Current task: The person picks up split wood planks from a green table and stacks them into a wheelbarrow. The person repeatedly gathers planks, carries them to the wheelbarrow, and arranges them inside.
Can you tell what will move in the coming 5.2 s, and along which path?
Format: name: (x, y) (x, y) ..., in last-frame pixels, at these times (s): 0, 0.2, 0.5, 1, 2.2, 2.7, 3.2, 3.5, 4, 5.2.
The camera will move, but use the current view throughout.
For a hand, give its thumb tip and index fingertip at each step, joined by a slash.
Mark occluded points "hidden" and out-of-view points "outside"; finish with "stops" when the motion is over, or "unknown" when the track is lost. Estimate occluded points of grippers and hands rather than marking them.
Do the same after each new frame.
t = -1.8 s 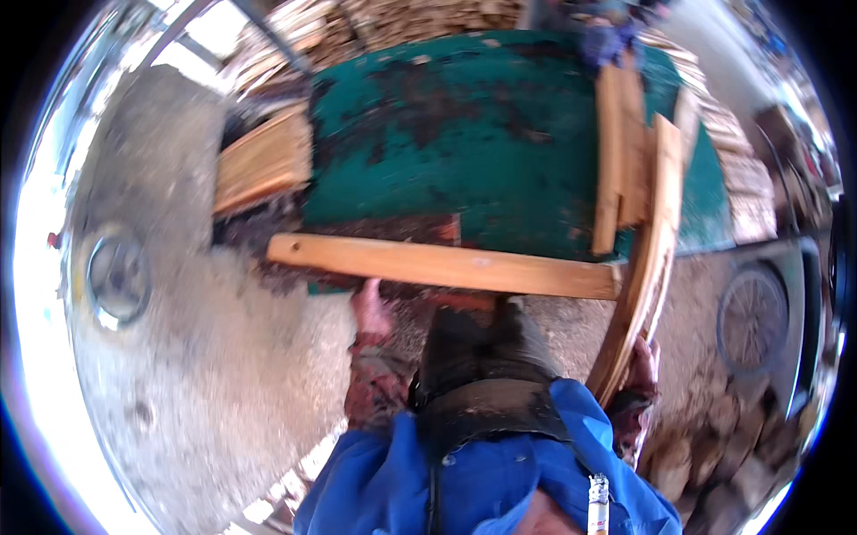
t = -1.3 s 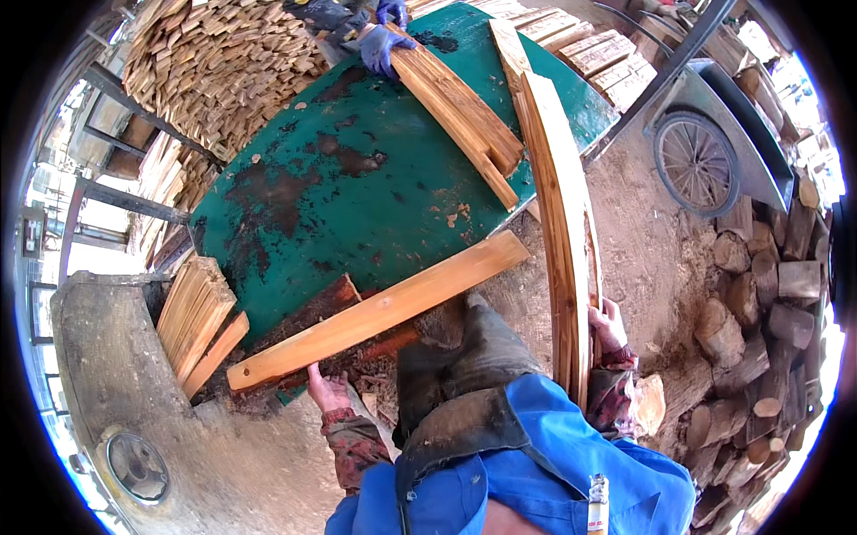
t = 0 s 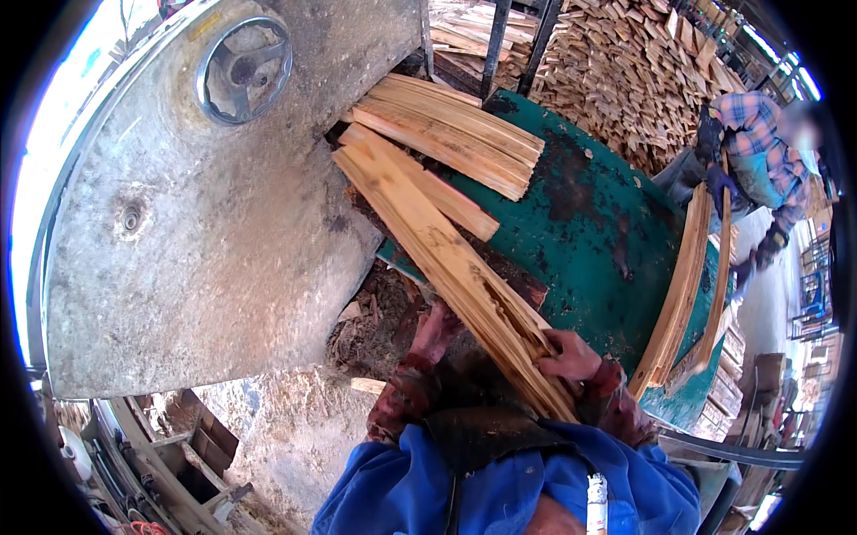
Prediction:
bundle of split wood planks: (453, 274) (442, 266) (436, 264) (449, 273) (429, 309) (422, 306) (422, 328) (491, 368) (644, 430) outside
smooth flat plank with a knot: hidden hidden hidden hidden (453, 269) (451, 281) (435, 292) (508, 335) (670, 413) outside
wide dark bark slab: (516, 278) (516, 278) (516, 278) (516, 278) (492, 294) (484, 301) (510, 343) (632, 435) (721, 532) hidden
left hand: (441, 301)/(457, 297) (448, 306)/(462, 297) (456, 305)/(461, 298) (458, 301)/(465, 295) (422, 320)/(445, 315) (411, 327)/(437, 320) (409, 359)/(432, 342) (470, 420)/(475, 374) (598, 463)/(608, 430) outside
right hand: (535, 365)/(534, 341) (524, 333)/(528, 305) (529, 325)/(538, 281) (518, 287)/(532, 266) (492, 342)/(500, 320) (491, 347)/(488, 332) (476, 387)/(487, 354) (520, 433)/(541, 393) (603, 512)/(639, 484) outside

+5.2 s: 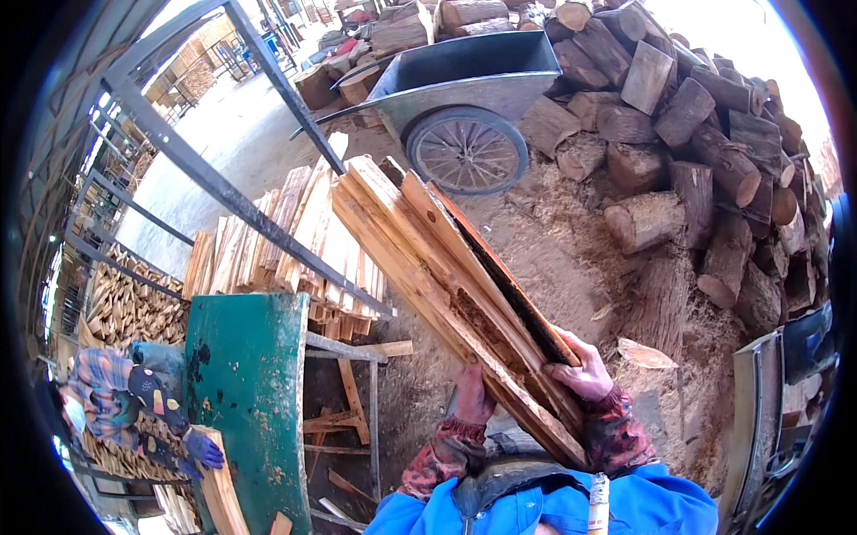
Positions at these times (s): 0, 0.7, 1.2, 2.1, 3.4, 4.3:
bundle of split wood planks: (462, 305) (467, 167) (478, 113) (457, 69) (427, 95) (417, 73)
smooth flat plank with a knot: (475, 267) (483, 137) (489, 88) (460, 47) hidden hidden
wide dark bark slab: (502, 274) (501, 140) (504, 90) (470, 48) hidden hidden
left hand: (469, 356)/(489, 344) (469, 189)/(487, 193) (482, 117)/(495, 126) (448, 58)/(462, 67) (418, 83)/(407, 91) (421, 78)/(421, 86)
right hand: (545, 369)/(546, 328) (526, 189)/(528, 171) (525, 111)/(524, 105) (473, 57)/(477, 58) (437, 76)/(446, 84) (427, 82)/(430, 89)

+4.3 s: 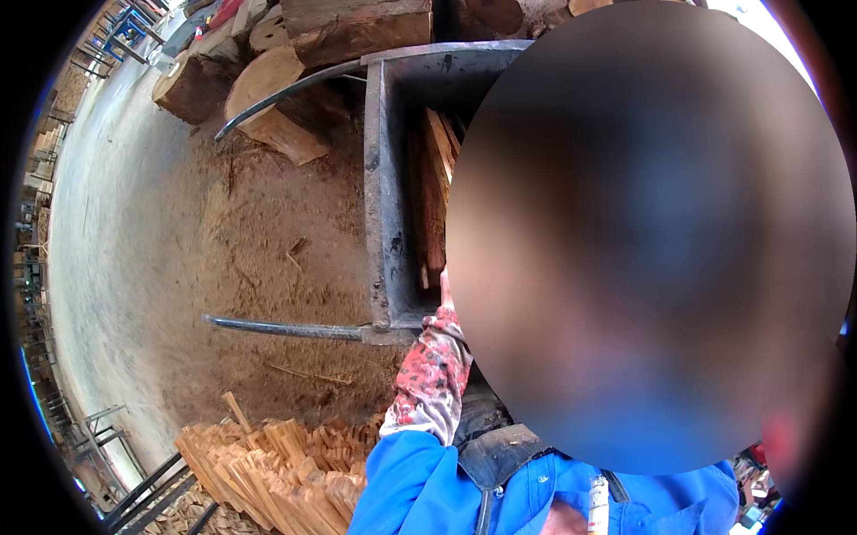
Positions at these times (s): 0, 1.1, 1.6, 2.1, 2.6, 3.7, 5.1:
bundle of split wood planks: (439, 167) (398, 67) (395, 27) (380, 14) (357, 30) stops
smooth flat plank with a knot: hidden hidden hidden hidden (409, 27) (529, 102) (315, 296)
wide dark bark slab: hidden (425, 52) (424, 28) (409, 15) (432, 10) (727, 13) (353, 266)
narrow bark-covered wood strip: hidden hidden hidden (336, 93) (336, 93) (336, 93) (450, 202)
left hand: (489, 261)/(478, 253) (346, 72)/(387, 78) (386, 38)/(388, 43) (392, 27)/(376, 8) (373, 27)/(361, 12) (367, 153)/(349, 142) (391, 311)/(368, 235)
right hand: (504, 272)/(501, 264) (480, 45)/(449, 77) (475, 28)/(445, 70) (389, 21)/outside (397, 41)/outside (564, 133)/(602, 66) (439, 236)/(440, 232)

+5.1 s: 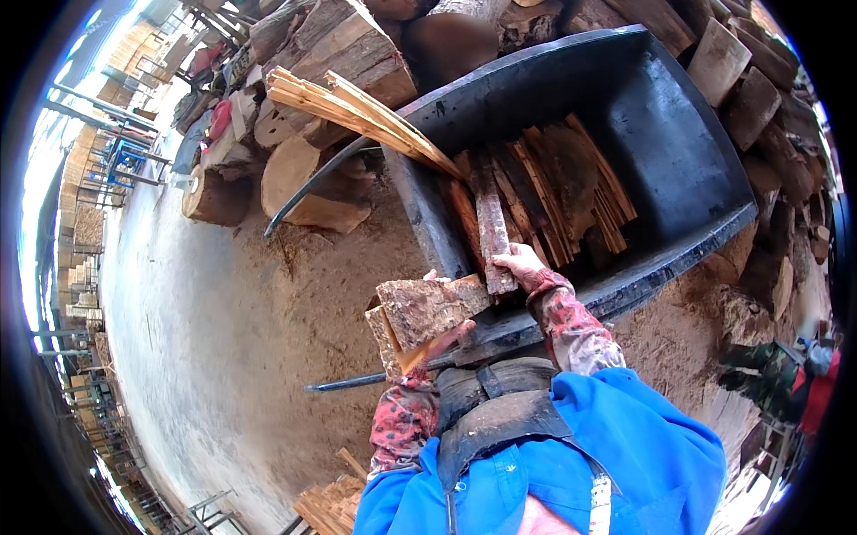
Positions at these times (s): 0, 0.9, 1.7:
smooth flat plank with a knot: (408, 337) (464, 314) (454, 342)
wide dark bark slab: (431, 305) (482, 318) (401, 175)
narrow bark-covered wood strip: (491, 227) (442, 231) (476, 280)
right hand: (492, 258)/(492, 254) (463, 294)/(454, 278) (414, 232)/(393, 193)

